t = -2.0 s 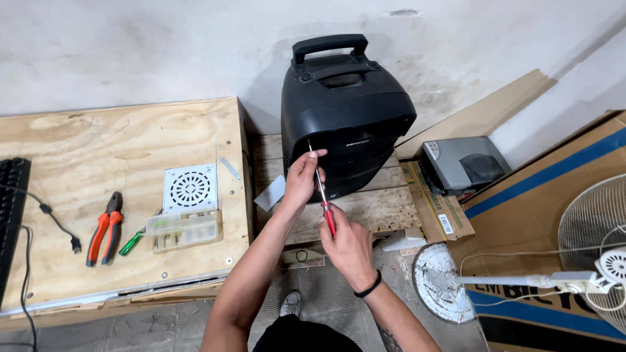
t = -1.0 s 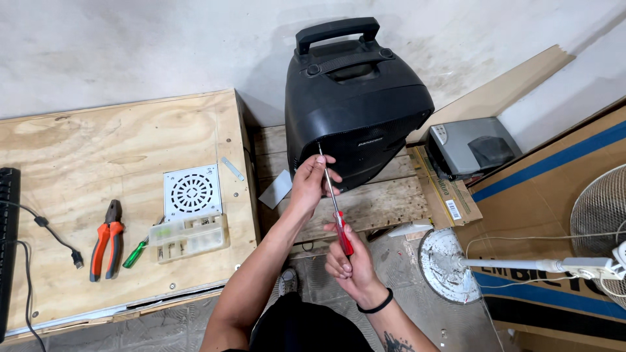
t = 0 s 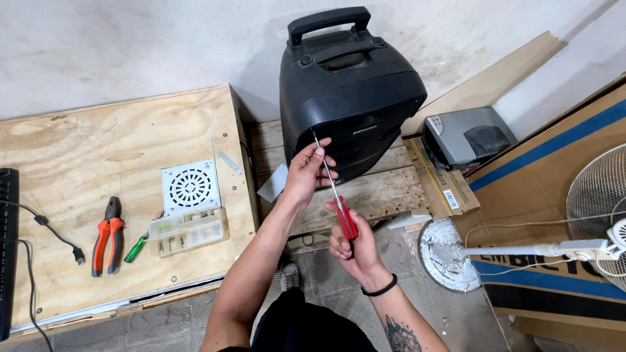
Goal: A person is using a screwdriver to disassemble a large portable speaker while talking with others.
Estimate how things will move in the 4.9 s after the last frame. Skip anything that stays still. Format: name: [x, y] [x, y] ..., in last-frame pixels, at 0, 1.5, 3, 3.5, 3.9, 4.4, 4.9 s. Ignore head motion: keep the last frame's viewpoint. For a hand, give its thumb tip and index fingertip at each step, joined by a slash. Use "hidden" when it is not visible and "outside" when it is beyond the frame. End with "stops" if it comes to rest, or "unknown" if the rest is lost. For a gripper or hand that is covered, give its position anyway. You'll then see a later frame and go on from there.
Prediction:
right hand: [351, 211]/[326, 205] [334, 219]/[341, 208] [337, 221]/[341, 205] [332, 224]/[332, 208] [338, 221]/[319, 211] [335, 222]/[339, 207] [334, 224]/[328, 211]

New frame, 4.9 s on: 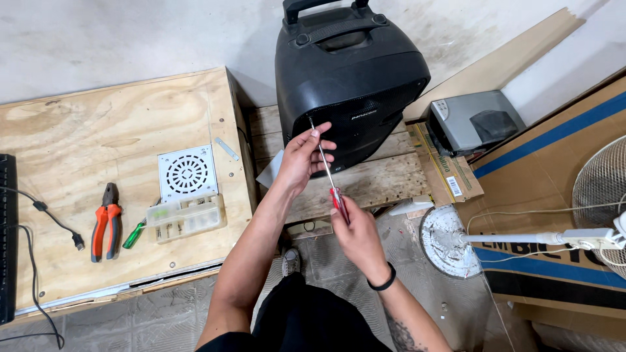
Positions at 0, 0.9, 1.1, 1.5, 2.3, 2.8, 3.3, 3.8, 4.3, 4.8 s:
red-handled screwdriver: [334, 191] [335, 191] [337, 189] [336, 190] [338, 190] [336, 190] [337, 191] [341, 188] [339, 190] [343, 201]
left hand: [317, 131]/[328, 125] [315, 131]/[326, 126] [315, 131]/[327, 124] [314, 132]/[326, 125] [316, 134]/[325, 125] [314, 135]/[323, 125] [318, 134]/[328, 126] [318, 132]/[330, 125] [313, 118]/[324, 120] [309, 127]/[324, 129]
right hand: [332, 211]/[326, 198] [340, 208]/[320, 199] [336, 210]/[340, 193] [345, 208]/[326, 200] [337, 217]/[340, 187] [331, 217]/[338, 189] [331, 218]/[340, 190] [334, 212]/[343, 194] [343, 211]/[347, 188] [341, 221]/[350, 198]

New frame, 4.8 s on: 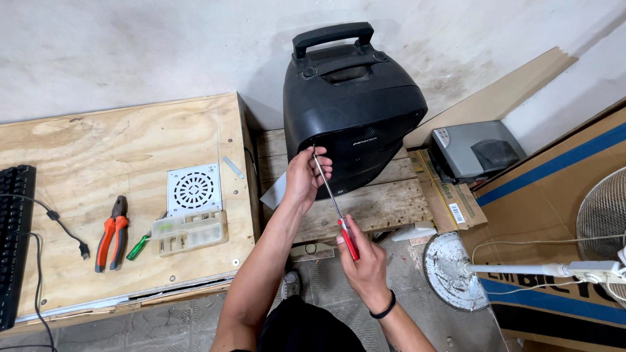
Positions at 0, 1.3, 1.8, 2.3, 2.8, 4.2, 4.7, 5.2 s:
red-handled screwdriver: [341, 221] [344, 263] [324, 254] [325, 253] [333, 268] [436, 221] [432, 187] [437, 181]
left hand: [312, 149]/[326, 151] [205, 256]/[205, 253] [194, 257]/[191, 255] [186, 249]/[186, 246] [306, 228]/[309, 220] [431, 173]/[428, 156] [423, 141]/[426, 129] [427, 135]/[427, 122]
right hand: [339, 240]/[349, 218] [350, 268]/[351, 256] [330, 258]/[331, 247] [330, 257]/[332, 247] [339, 282]/[341, 266] [447, 231]/[425, 228] [434, 200]/[417, 190] [439, 194]/[422, 185]

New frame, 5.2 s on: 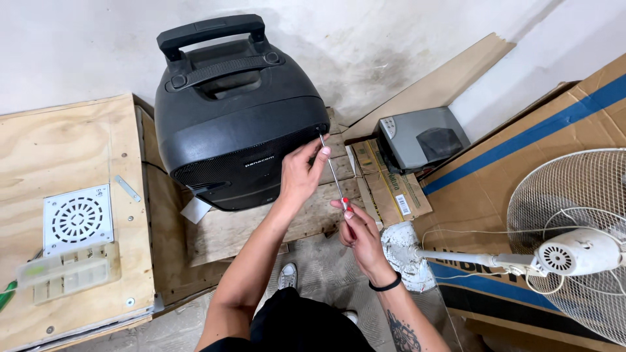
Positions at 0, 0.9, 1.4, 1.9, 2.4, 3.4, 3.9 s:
right hand: [347, 213]/[333, 203] [348, 212]/[333, 202] [350, 212]/[335, 201] [336, 214]/[339, 196] [338, 213]/[343, 197] [337, 221]/[341, 201] [334, 219]/[337, 200]

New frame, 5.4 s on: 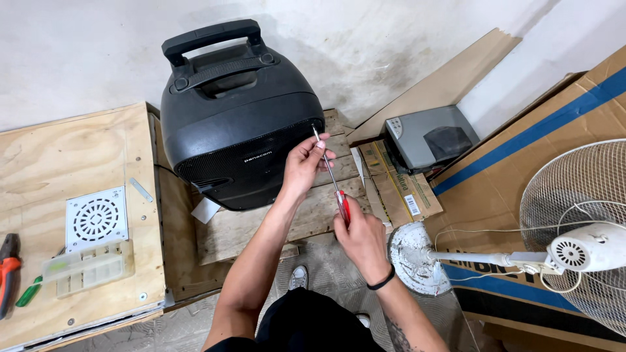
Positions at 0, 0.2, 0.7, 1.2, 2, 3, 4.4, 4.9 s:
right hand: [338, 216]/[342, 200] [341, 210]/[321, 203] [343, 206]/[320, 198] [346, 206]/[322, 199] [339, 213]/[345, 198] stops

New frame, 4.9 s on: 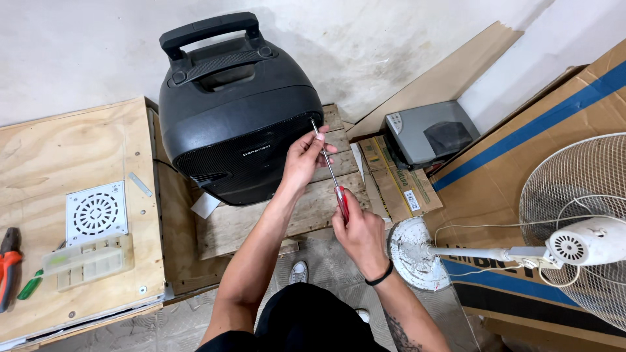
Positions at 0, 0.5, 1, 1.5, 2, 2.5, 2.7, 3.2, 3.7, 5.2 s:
red-handled screwdriver: [337, 189] [340, 187] [337, 189] [339, 188] [341, 188] [346, 188] [341, 190] [341, 189] [341, 192] [268, 261]
left hand: [321, 136]/[327, 127] [322, 134]/[328, 127] [319, 135]/[326, 128] [319, 134]/[327, 127] [318, 131]/[327, 126] [320, 133]/[328, 127] [317, 133]/[327, 126] [314, 130]/[324, 123] [313, 122]/[322, 121] [131, 278]/[130, 269]
right hand: [340, 211]/[344, 192] [341, 209]/[344, 188] [338, 212]/[342, 193] [338, 211]/[342, 188] [341, 209]/[338, 190] [364, 202]/[344, 200] [352, 205]/[340, 190] [352, 202]/[338, 188] [348, 210]/[336, 202] [277, 270]/[268, 255]

